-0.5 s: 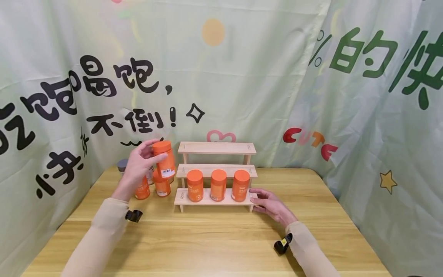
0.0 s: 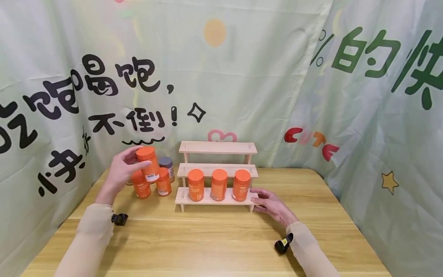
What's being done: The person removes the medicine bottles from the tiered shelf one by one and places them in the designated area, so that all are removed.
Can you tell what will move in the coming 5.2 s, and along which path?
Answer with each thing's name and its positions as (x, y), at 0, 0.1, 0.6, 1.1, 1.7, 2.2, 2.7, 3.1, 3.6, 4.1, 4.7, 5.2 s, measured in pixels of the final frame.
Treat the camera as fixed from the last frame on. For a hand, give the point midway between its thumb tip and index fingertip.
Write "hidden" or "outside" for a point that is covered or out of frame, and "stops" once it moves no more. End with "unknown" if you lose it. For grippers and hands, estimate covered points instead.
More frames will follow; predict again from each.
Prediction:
orange medicine bottle: (148, 164) (144, 165) (127, 168) (116, 172) (119, 182) stops
left hand: (150, 155) (145, 155) (128, 157) (116, 162) (118, 174) (118, 177) (118, 177) (117, 176) (115, 170) (119, 164) (142, 169) (160, 174)

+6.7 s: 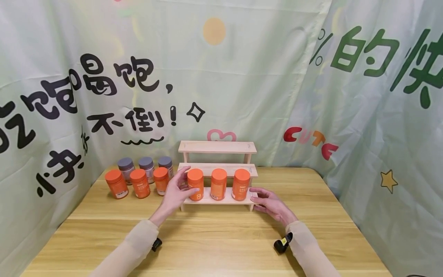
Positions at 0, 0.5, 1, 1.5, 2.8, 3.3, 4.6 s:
orange medicine bottle: (195, 185) (193, 186) (180, 187) (168, 188) (157, 197) stops
left hand: (198, 178) (197, 179) (184, 181) (172, 182) (160, 193) (158, 193) (158, 190)

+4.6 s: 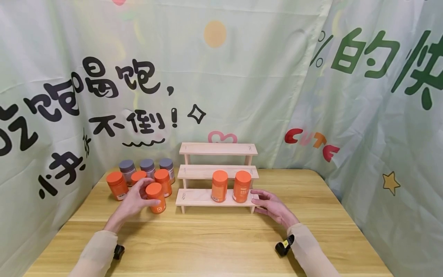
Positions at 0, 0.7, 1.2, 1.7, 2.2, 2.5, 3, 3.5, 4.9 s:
orange medicine bottle: (219, 186) (219, 186) (219, 186) (219, 186) (219, 186) (219, 186) (220, 186) (221, 186) (202, 186)
left hand: (159, 191) (157, 176) (168, 172) (183, 174) (198, 180) (210, 183) (221, 182) (225, 180) (207, 178)

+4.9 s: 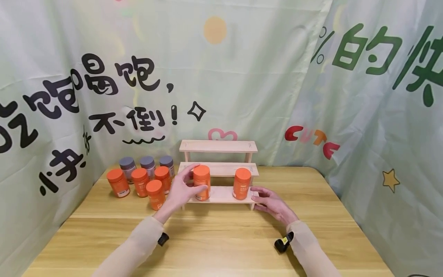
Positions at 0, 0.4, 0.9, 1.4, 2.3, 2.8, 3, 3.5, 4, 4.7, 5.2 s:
orange medicine bottle: (202, 183) (189, 179) (172, 175) (157, 172) (138, 169) (129, 173) (127, 177) (130, 186) (133, 197) stops
left hand: (207, 175) (194, 170) (176, 164) (160, 159) (140, 160) (131, 164) (129, 168) (132, 180) (136, 190) stops

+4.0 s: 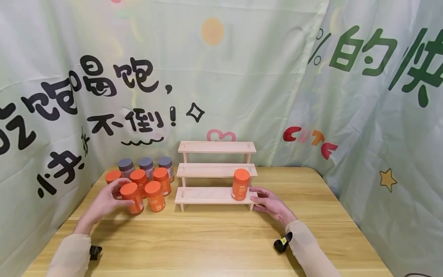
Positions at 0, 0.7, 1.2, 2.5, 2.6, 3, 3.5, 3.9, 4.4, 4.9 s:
left hand: (135, 192) (134, 193) (135, 193) (133, 172) (134, 170) (147, 167) (164, 166) (183, 169) (199, 175) (214, 180)

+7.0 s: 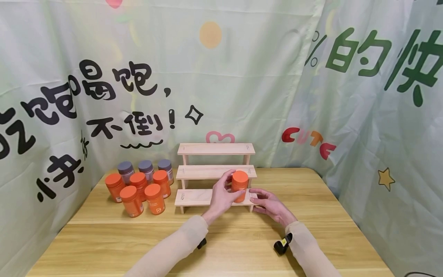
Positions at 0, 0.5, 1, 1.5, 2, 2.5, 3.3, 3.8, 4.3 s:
orange medicine bottle: (239, 187) (231, 187) (218, 186) (202, 185) (185, 185) (167, 180) (147, 178) (124, 178) (109, 182)
left hand: (245, 181) (236, 181) (223, 179) (206, 178) (188, 175) (170, 172) (150, 168) (126, 167) (109, 172)

